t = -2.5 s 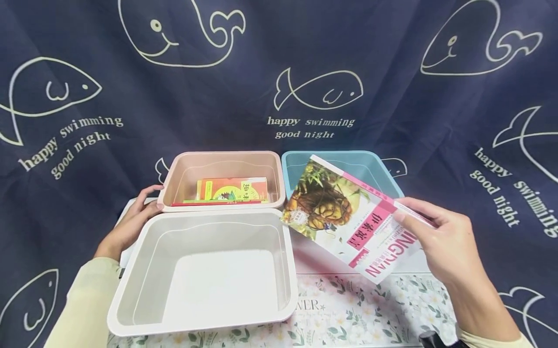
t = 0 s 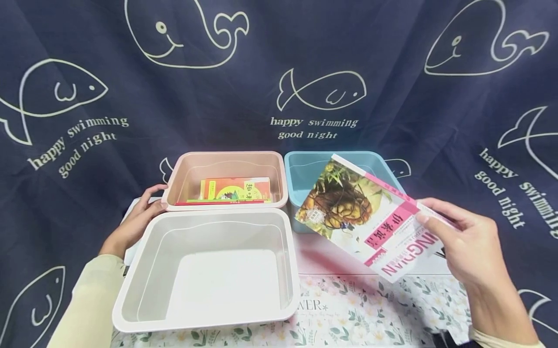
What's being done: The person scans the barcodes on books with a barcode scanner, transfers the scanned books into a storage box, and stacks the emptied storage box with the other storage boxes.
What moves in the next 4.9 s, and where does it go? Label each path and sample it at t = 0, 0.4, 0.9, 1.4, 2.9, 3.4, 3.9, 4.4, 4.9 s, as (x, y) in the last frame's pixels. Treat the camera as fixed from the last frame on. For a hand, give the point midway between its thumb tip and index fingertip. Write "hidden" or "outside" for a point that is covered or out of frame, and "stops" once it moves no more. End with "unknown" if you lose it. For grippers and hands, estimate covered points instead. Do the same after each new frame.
pink and white book with lion cover: (364, 217) (339, 191) (302, 165) (267, 152) (224, 190) (219, 195) (221, 193) (234, 187) (234, 187)
left hand: (170, 195) (170, 195) (170, 196) (171, 196) (170, 195) (171, 196) (165, 197) (136, 245) (133, 264)
right hand: (422, 210) (390, 177) (343, 146) (303, 131) (250, 176) (248, 189) (251, 183) (290, 205) (302, 250)

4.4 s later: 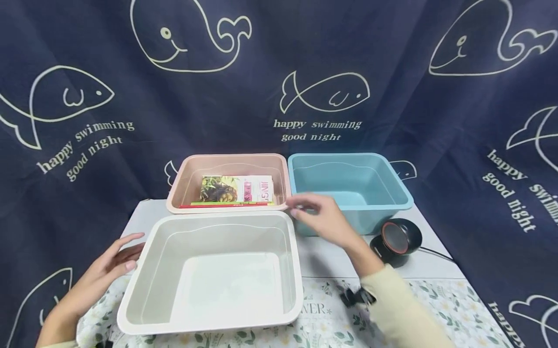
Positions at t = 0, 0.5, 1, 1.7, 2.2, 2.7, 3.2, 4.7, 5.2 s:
white plastic storage box: (216, 274) (216, 274) (216, 273) (225, 276) (245, 265) (283, 225) (323, 190) (362, 158) (363, 158)
left hand: (141, 248) (138, 266) (138, 268) (140, 274) (148, 258) (175, 209) (231, 164) (293, 127) (296, 125)
right hand: (293, 208) (306, 253) (301, 254) (312, 253) (346, 236) (392, 196) (417, 155) (433, 126) (430, 123)

